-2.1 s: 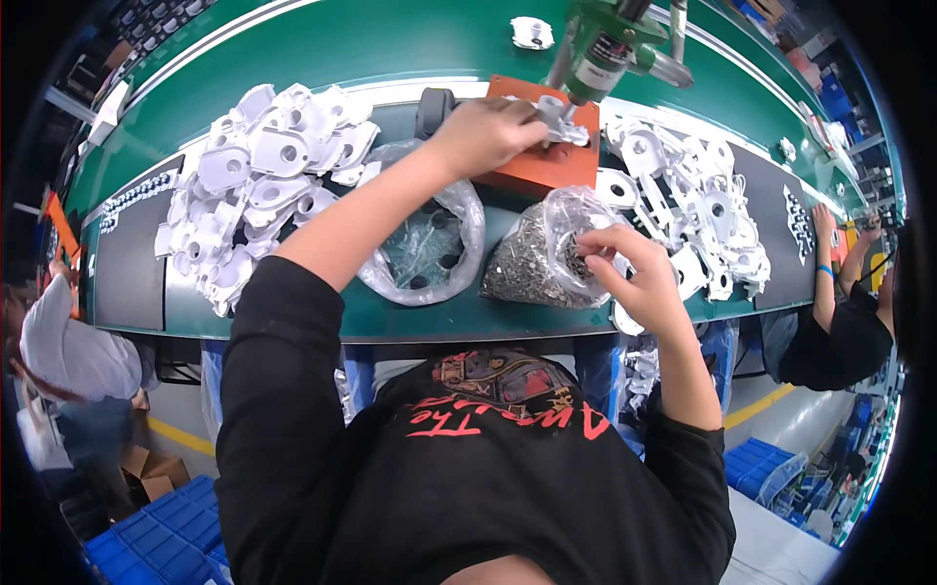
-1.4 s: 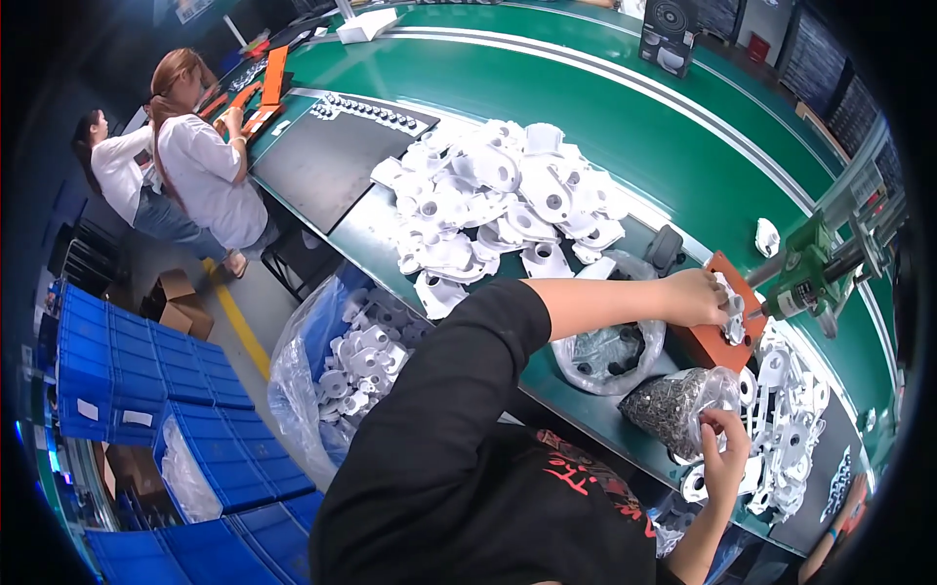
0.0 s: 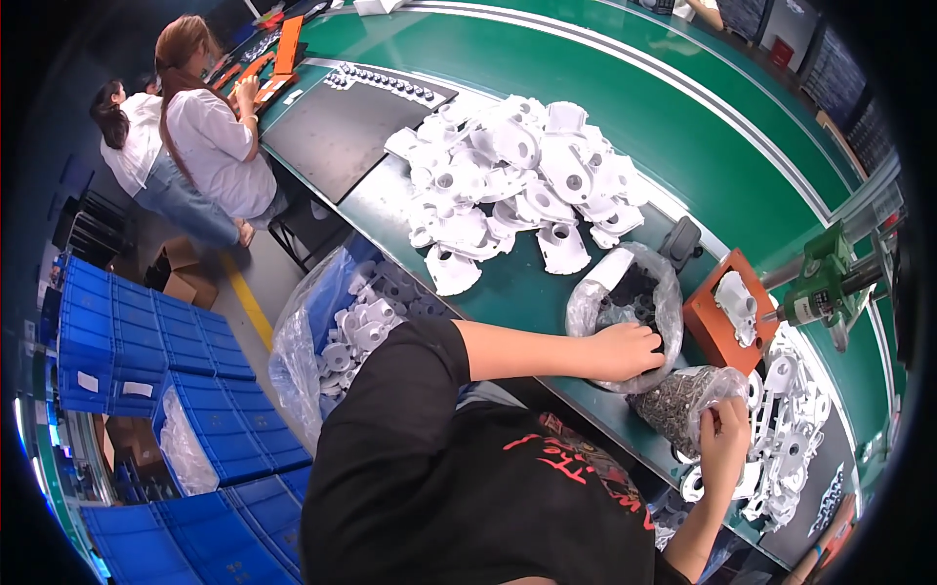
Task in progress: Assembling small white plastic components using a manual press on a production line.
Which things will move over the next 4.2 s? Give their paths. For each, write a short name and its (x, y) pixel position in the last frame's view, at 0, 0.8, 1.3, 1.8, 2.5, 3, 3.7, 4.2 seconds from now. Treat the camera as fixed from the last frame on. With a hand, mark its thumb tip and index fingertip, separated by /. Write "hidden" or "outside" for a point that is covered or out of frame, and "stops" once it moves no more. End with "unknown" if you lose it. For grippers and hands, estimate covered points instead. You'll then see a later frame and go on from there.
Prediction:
small metal pin: hidden hidden hidden hidden hidden hidden (754, 437) (775, 393)
left hand: (642, 368)/(651, 359) (644, 370)/(650, 362) (622, 362)/(636, 346) (620, 351)/(627, 344) (693, 295)/(695, 287) (742, 295)/(737, 290) (750, 305)/(745, 297) (749, 307)/(753, 297)
right hand: (710, 414)/(716, 410) (721, 415)/(726, 414) (719, 415)/(726, 410) (731, 415)/(736, 406) (729, 422)/(735, 415) (749, 439)/(753, 434) (761, 444)/(765, 440) (778, 399)/(780, 393)

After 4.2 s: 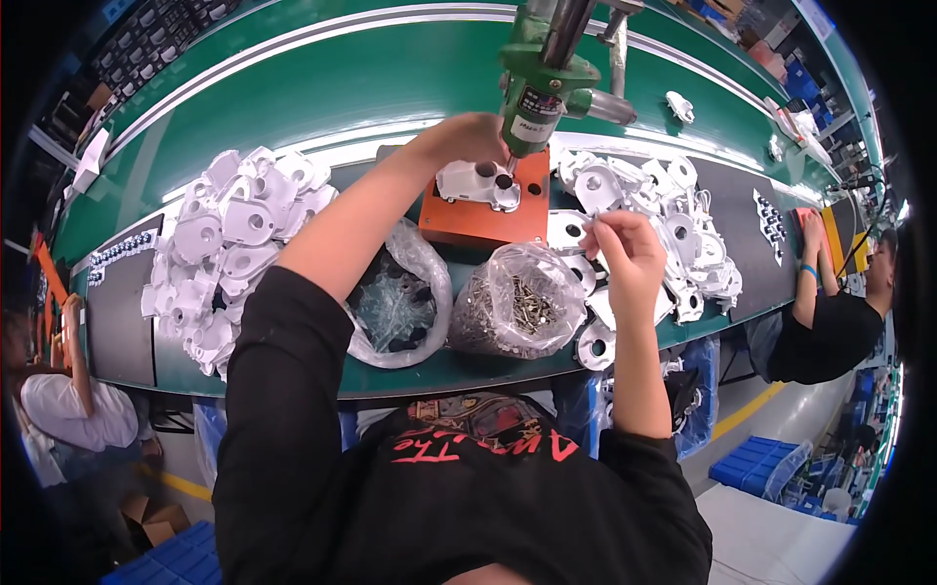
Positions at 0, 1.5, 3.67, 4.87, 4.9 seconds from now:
white plastic housing assembly: (477, 184) (473, 179) (505, 196) (473, 124) (473, 124)
small metal pin: (590, 221) (518, 175) hidden hidden hidden
left hand: (503, 166)/(504, 151) (490, 242)/(484, 200) (482, 182)/(474, 150) (249, 216)/(247, 191) (245, 210)/(241, 187)
right hand: (598, 224)/(597, 217) (526, 186)/(526, 175) outside (661, 287)/(669, 284) (665, 286)/(672, 283)

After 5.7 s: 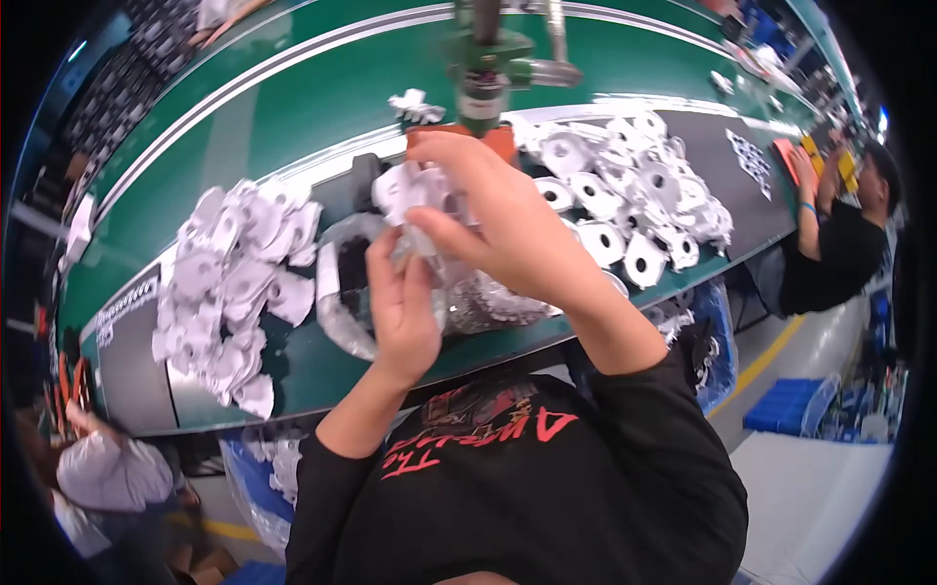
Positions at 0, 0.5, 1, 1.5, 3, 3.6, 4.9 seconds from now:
white plastic housing: (407, 197) (414, 187) (454, 162) (444, 171) (444, 171) (444, 171) (450, 165)
white plastic plate with pegs: (439, 219) (429, 196) hidden hidden hidden hidden hidden
small black plastic insert: hidden hidden hidden hidden (442, 145) (471, 157) (471, 166)
small metal pin: hidden hidden hidden hidden hidden (539, 214) (479, 155)
left hand: (410, 263)/(399, 226) (412, 233)/(406, 202) (438, 180)/(451, 168) (403, 288)/(400, 271) (437, 141)/(431, 138) (468, 148)/(468, 139) (471, 227)/(453, 180)
right hand: (419, 220)/(419, 155) (493, 249)/(491, 202) (515, 288)/(507, 266) (515, 273)/(513, 264) (508, 277)/(505, 267) (547, 220)/(546, 211) (481, 154)/(488, 150)

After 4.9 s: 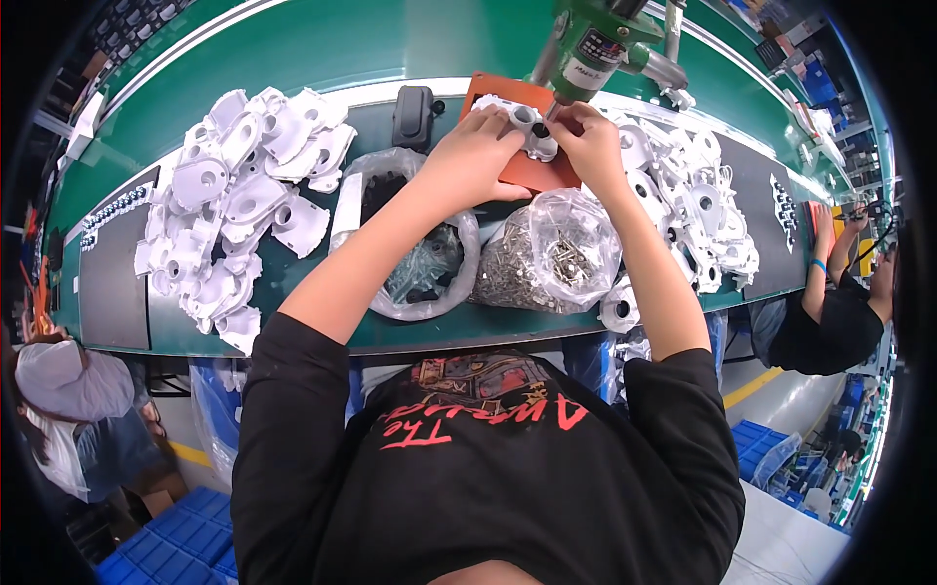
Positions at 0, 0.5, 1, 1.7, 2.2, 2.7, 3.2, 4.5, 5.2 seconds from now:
white plastic housing: (518, 123) (519, 121) (517, 120) (507, 123) (509, 126) (536, 136) (518, 108) (555, 57) (555, 57)
white plastic plate with pegs: hidden hidden hidden hidden hidden hidden hidden (707, 261) (621, 251)
metal press lever: (674, 29) (674, 29) (674, 29) (672, 12) (668, 149) (686, 53) hidden (690, 43) (690, 43)
left hand: (520, 194)/(514, 139) (520, 193)/(516, 140) (521, 192)/(522, 131) (523, 190)/(520, 133) (514, 192)/(510, 128) (527, 134)/(517, 89) (485, 99)/(483, 70) (335, 177)/(318, 147) (330, 160)/(327, 144)
right hand: (549, 122)/(556, 120) (553, 141)/(549, 123) (561, 158)/(548, 129) outside (586, 297)/(588, 252) outside (701, 252)/(690, 226) (717, 275)/(728, 262) (637, 220)/(609, 199)

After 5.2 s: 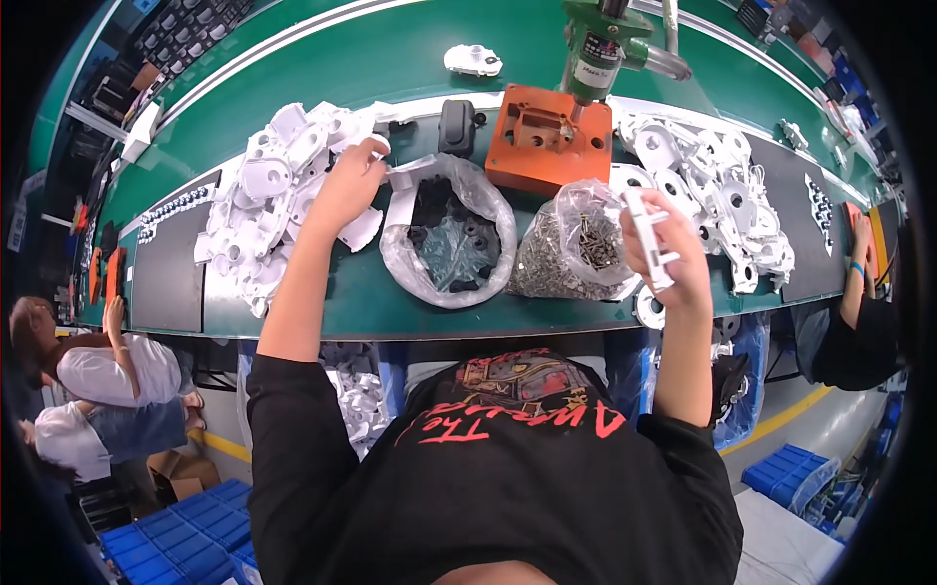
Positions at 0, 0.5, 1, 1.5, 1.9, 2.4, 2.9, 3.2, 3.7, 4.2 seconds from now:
white plastic housing: (366, 146) (444, 160) (478, 183) (520, 149) (553, 130) (550, 133) stops
white plastic plate with pegs: (644, 238) (537, 211) (523, 223) (538, 193) hidden hidden hidden hidden hidden hidden
small metal pin: hidden hidden hidden hidden hidden hidden hidden (595, 222) (674, 226) (672, 211)
left hand: (383, 163)/(380, 151) (415, 166)/(416, 157) (469, 216)/(474, 208) (507, 222)/(484, 178) (519, 139)/(528, 129) (534, 145)/(540, 131) (438, 220)/(436, 208) (460, 180)/(453, 171) (566, 113)/(550, 109) (562, 122)/(560, 110)
right hand: (656, 207)/(632, 190) (548, 173)/(528, 150) (531, 194)/(527, 168) (554, 180)/(573, 130) (580, 255)/(577, 220) (578, 253)/(581, 242) (588, 239)/(593, 232) (602, 232)/(603, 221) (678, 232)/(679, 224) (675, 209)/(675, 201)

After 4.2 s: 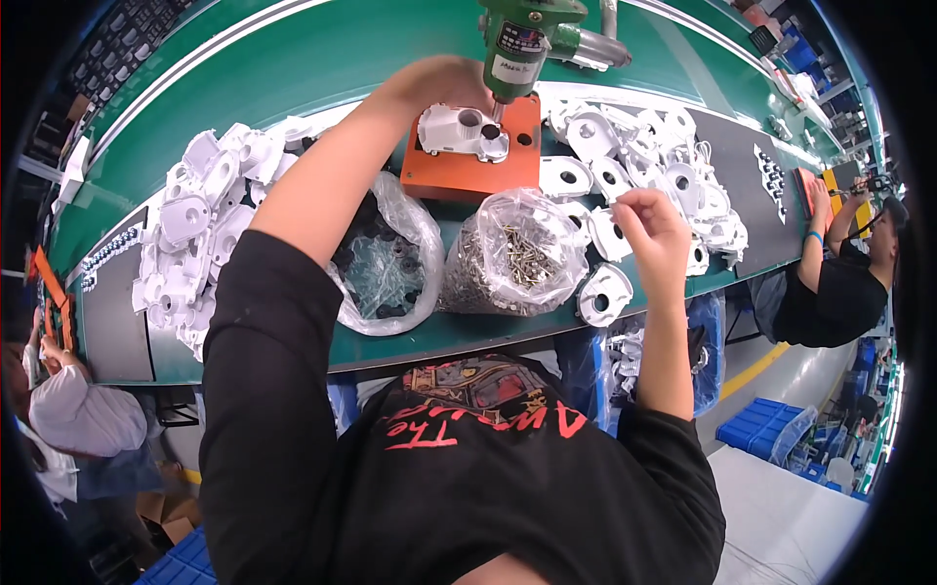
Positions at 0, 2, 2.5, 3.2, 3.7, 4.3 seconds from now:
white plastic housing: (463, 133) (469, 129) (480, 129) (479, 128) (381, 65) (367, 68)
metal press lever: (608, 19) outside (598, 49) (611, 39) (616, 25) (616, 25)
left hand: (487, 117)/(485, 103) (494, 175)/(475, 140) (496, 176)/(481, 145) (475, 127)/(473, 92) (383, 62)/(375, 45) (371, 68)/(357, 41)
right hand: (616, 204)/(616, 196) outside (709, 265)/(636, 149) outside (656, 254)/(647, 243) (632, 295)/(630, 280)

